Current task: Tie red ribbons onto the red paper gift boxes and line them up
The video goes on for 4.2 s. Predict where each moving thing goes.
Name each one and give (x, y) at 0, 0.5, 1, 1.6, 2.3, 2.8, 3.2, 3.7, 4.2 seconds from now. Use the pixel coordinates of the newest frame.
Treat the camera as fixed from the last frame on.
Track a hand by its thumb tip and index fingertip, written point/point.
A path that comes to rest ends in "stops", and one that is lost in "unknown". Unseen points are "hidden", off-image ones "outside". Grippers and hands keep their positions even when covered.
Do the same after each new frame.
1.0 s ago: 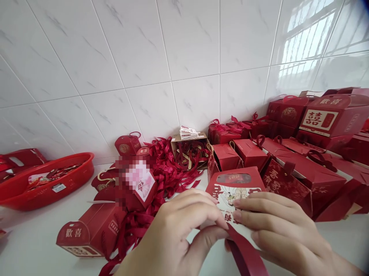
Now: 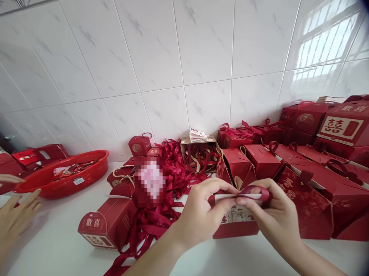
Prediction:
red gift box with white cartoon card: (236, 215) (227, 183) (235, 182) (234, 199) (234, 214) (263, 207) (262, 196) (259, 191) (259, 191)
dark red handle strap: (248, 195) (260, 213) (283, 249) (254, 205) (241, 191) hidden hidden hidden hidden
left hand: (237, 196)/(242, 197) (227, 198)/(243, 204) (239, 220)/(257, 228) (225, 194)/(242, 198) (231, 192)/(229, 188) (244, 217)/(238, 192) (251, 239)/(253, 206) (173, 158)/(155, 140) (150, 163)/(133, 150)
right hand: (237, 195)/(249, 196) (246, 203)/(246, 197) (268, 218)/(262, 223) (246, 204)/(234, 195) (241, 198)/(236, 182) (267, 230)/(272, 219) (266, 213)/(273, 202) unknown

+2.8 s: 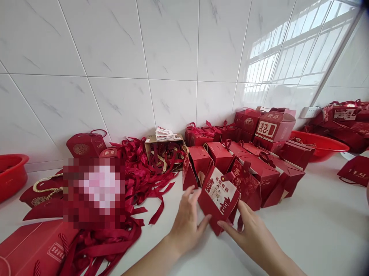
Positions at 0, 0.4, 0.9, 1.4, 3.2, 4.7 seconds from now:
red gift box with white cartoon card: (219, 199) (220, 190) (216, 183) stops
red gift box with pink wedding card: (97, 194) (97, 194) (99, 190) (101, 188) (179, 213) (169, 222)
left hand: (205, 212)/(200, 190) (210, 231)/(213, 200) (128, 162)/(103, 141) (98, 172)/(70, 156) (164, 149)/(163, 149) (176, 246)/(184, 240)
right hand: (222, 219)/(226, 208) (222, 204)/(227, 193) unknown

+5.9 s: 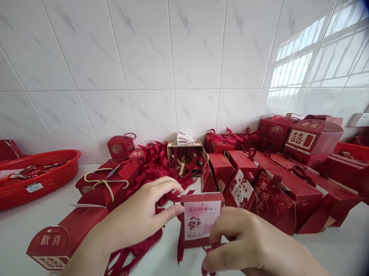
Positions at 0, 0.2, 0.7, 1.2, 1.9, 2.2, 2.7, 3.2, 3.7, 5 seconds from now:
red gift box with pink wedding card: (202, 220) (202, 220) (199, 216) (197, 209) (208, 208) (209, 210) (215, 205) (203, 223) (211, 215) (210, 217)
dark red handle strap with flower end: (208, 261) (219, 263) (214, 229) (200, 208) (198, 214) (200, 214) (204, 199) (172, 205) (195, 240) (194, 221)
left hand: (184, 207)/(185, 198) (190, 208)/(180, 202) (194, 195)/(191, 184) (192, 183)/(193, 187) (196, 196)/(203, 199) (198, 199)/(208, 201) (205, 203)/(197, 177) (172, 193)/(171, 189) (197, 217)/(203, 197) (190, 214)/(200, 219)
right hand: (212, 260)/(203, 273) (221, 248)/(214, 275) (212, 213)/(204, 226) (204, 196)/(199, 200) (218, 198)/(209, 202) (223, 196)/(216, 201) (218, 186)/(229, 185) (210, 216)/(223, 207) (214, 234)/(227, 231) (210, 222)/(221, 224)

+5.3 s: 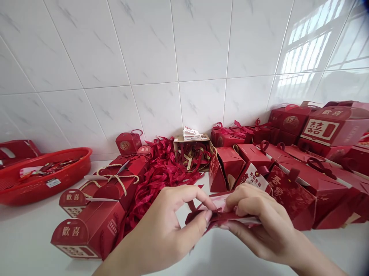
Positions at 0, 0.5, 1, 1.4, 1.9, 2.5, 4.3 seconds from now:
red gift box with pink wedding card: (224, 212) (223, 211) (222, 203) (222, 207) (224, 208) (227, 210) (223, 185)
dark red handle strap with flower end: (209, 218) (207, 221) (202, 215) (204, 216) (205, 216) (215, 226) (179, 159)
left hand: (207, 211)/(216, 216) (208, 218)/(218, 225) (213, 223)/(224, 201) (214, 233)/(226, 205) (223, 231)/(233, 221) (228, 241)/(220, 189) (187, 173)/(174, 149)
right hand: (225, 219)/(237, 222) (227, 222)/(236, 225) (232, 214)/(239, 226) (235, 216)/(245, 225) (236, 218)/(249, 227) (247, 230)/(269, 237) (288, 251)/(286, 171)

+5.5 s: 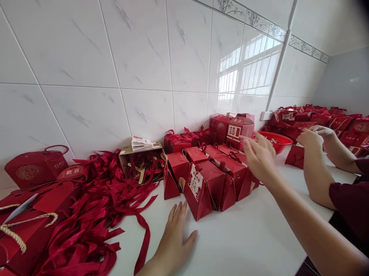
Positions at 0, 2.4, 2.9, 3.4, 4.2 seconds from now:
left hand: (192, 230)/(184, 203) (109, 254)/(112, 231) (91, 259)/(99, 231) (106, 244)/(104, 242) (110, 196)/(111, 199)

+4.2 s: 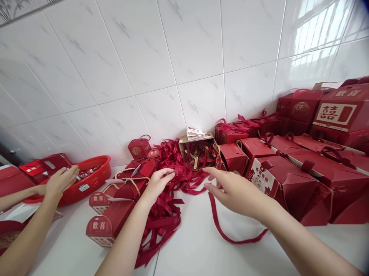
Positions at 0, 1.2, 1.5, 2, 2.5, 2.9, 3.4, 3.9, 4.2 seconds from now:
dark red handle strap with holes: hidden (201, 182) (196, 185) (200, 209) (197, 210) (187, 189) (196, 193) (196, 194) (192, 217)
left hand: (176, 172)/(176, 174) (189, 193)/(192, 196) (183, 179)/(184, 191) (189, 186)/(199, 198) (194, 191)/(198, 199) (195, 187)/(195, 190) (193, 188)/(195, 191) (191, 187)/(198, 190) (192, 197)/(195, 207)
right hand: (207, 184)/(203, 171) (209, 164)/(217, 170) (208, 170)/(209, 173) (196, 195)/(201, 191) (196, 191)/(196, 191) (195, 182)/(191, 193) (193, 184)/(191, 185) (197, 183)/(193, 188) (195, 204)/(188, 200)

